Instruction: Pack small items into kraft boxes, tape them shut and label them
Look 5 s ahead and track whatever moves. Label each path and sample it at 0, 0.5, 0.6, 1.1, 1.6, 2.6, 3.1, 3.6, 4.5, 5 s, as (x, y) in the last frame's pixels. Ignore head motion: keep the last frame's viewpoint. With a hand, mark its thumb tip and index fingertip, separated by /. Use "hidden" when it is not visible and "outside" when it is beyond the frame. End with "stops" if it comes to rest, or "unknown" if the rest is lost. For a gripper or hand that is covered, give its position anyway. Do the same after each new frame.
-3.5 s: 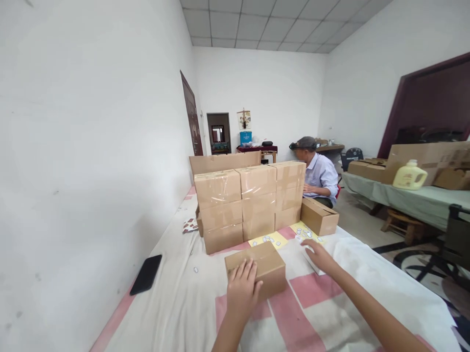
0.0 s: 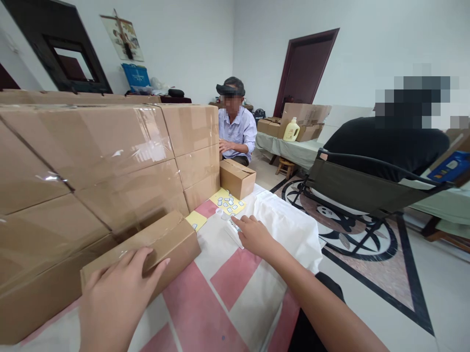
left hand: (161, 259)/(149, 256) (161, 259)/(148, 256) (161, 258)/(148, 255) (159, 258)/(150, 258) (159, 257)/(150, 255) (158, 258)/(150, 255) (163, 260)/(154, 249) (246, 244)/(242, 221) (243, 242)/(236, 224) (233, 231)/(232, 225)
right hand: (242, 233)/(233, 218) (244, 228)/(246, 234) (244, 228)/(245, 233) (243, 228)/(244, 229) (239, 224)/(243, 232) (238, 223)/(244, 228) (243, 230)/(248, 236) (245, 233)/(257, 238) (249, 242)/(253, 251) (248, 244)/(263, 246)

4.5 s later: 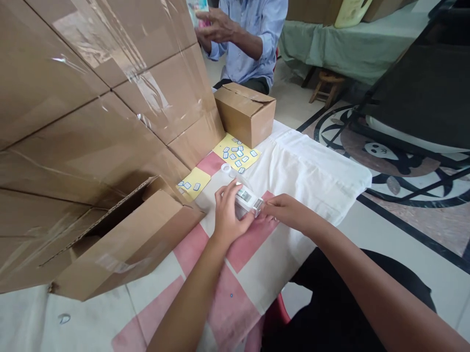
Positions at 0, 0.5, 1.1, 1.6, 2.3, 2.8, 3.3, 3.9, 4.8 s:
strip of clear tape: hidden hidden hidden hidden hidden hidden hidden (248, 199) (175, 315)
left hand: (253, 207)/(243, 186) (240, 195)/(239, 186) (236, 191)/(243, 188) (242, 191)/(244, 190) (239, 194)/(240, 187) (238, 196)/(239, 190) (237, 195)/(238, 190) (240, 198)/(239, 189) (171, 321)/(176, 280)
right hand: (261, 209)/(265, 220) (258, 212)/(279, 216) (256, 206)/(269, 219) (259, 208)/(269, 219) (263, 209)/(269, 220) (262, 212)/(271, 216) (265, 212)/(270, 215) (246, 208)/(254, 214) (197, 314)/(185, 338)

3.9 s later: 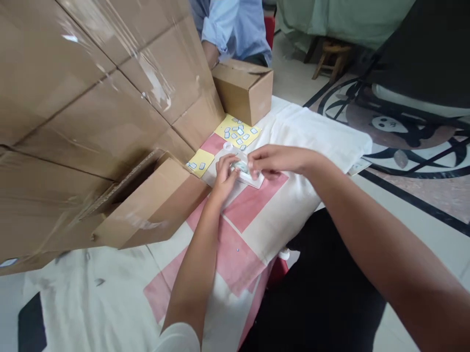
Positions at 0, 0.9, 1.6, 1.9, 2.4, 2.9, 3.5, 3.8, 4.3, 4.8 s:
small kraft box: (149, 202) (149, 202) (151, 214) (162, 239) (154, 317) (165, 282) (164, 288) (157, 306) (153, 302) (156, 298)
strip of clear tape: (248, 164) (191, 240) (140, 239) (143, 267) outside outside outside outside outside outside
left hand: (241, 168)/(240, 162) (189, 236)/(190, 219) (104, 257)/(96, 233) (115, 291)/(119, 256) outside outside unknown
right hand: (246, 172)/(254, 177) (208, 242)/(201, 255) (172, 183)/(174, 147) (187, 208)/(180, 169) (178, 292)/(127, 261) (186, 234)/(155, 228) (177, 246)/(161, 248) (172, 257)/(174, 253) (173, 330)/(184, 313) (168, 349)/(176, 351)

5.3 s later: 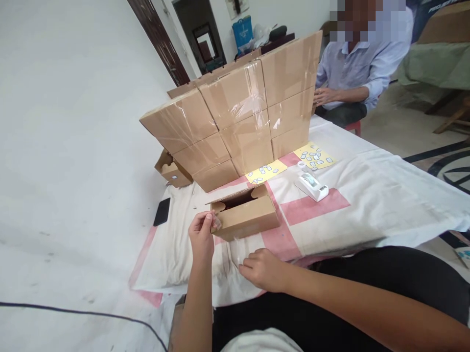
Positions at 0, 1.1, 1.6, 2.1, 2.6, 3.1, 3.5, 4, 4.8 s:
strip of clear tape: (226, 240) (264, 205) (250, 195) (251, 196) (251, 199) (251, 198) (257, 200) (259, 203) (261, 208)
left hand: (211, 214)/(213, 216) (233, 212)/(216, 186) (235, 213)/(218, 188) (235, 213)/(225, 188) (236, 213)/(227, 189) (236, 213)/(228, 189) (237, 213)/(229, 189) (236, 212)/(229, 187) (237, 212)/(236, 190)
right hand: (245, 271)/(248, 277) (265, 198)/(269, 183) (257, 201)/(250, 182) (258, 205)/(244, 180) (258, 204)/(251, 170) (252, 196)/(250, 185) (252, 188)/(259, 189) (256, 192)/(258, 192) (262, 217)/(263, 189)

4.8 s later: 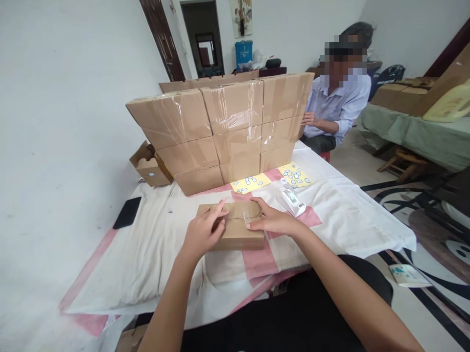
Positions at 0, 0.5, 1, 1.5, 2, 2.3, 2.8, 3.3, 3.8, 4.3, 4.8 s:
small kraft box: (231, 226) (229, 230) (225, 233) (224, 233) (226, 233) (226, 233) (226, 234) (225, 233) (228, 234) (226, 234) (224, 233)
left hand: (221, 220)/(225, 197) (237, 215)/(236, 217) (245, 218)/(240, 219) (246, 220)/(242, 219) (242, 222)/(240, 215) (238, 220)/(236, 215) (240, 228)/(240, 224) (244, 242)/(245, 236) (239, 224)/(236, 228) (236, 219)/(232, 217) (252, 226)/(243, 220)
right hand: (248, 228)/(249, 199) (246, 229)/(244, 198) (249, 231)/(243, 202) (248, 231)/(243, 201) (248, 226)/(242, 205) (247, 221)/(242, 210) (241, 217)/(247, 213) (241, 222)/(248, 214) (243, 216)/(249, 213) (240, 219)/(246, 212) (244, 209)/(248, 210)

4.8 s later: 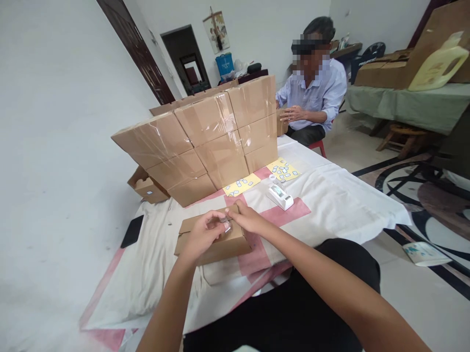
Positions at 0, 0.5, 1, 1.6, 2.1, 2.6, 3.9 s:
small kraft box: (214, 236) (215, 235) (214, 235) (215, 235) (215, 237) (209, 217) (209, 217)
left hand: (230, 223)/(225, 220) (227, 220)/(223, 217) (228, 226)/(229, 221) (226, 220)/(218, 204) (224, 211)/(224, 212) (265, 232)/(262, 235) (278, 233)/(276, 238)
right hand: (226, 210)/(233, 211) (227, 214)/(232, 211) (227, 214)/(233, 211) (228, 214)/(230, 208) (228, 211)/(230, 205) (304, 167)/(302, 165) (291, 167)/(286, 167)

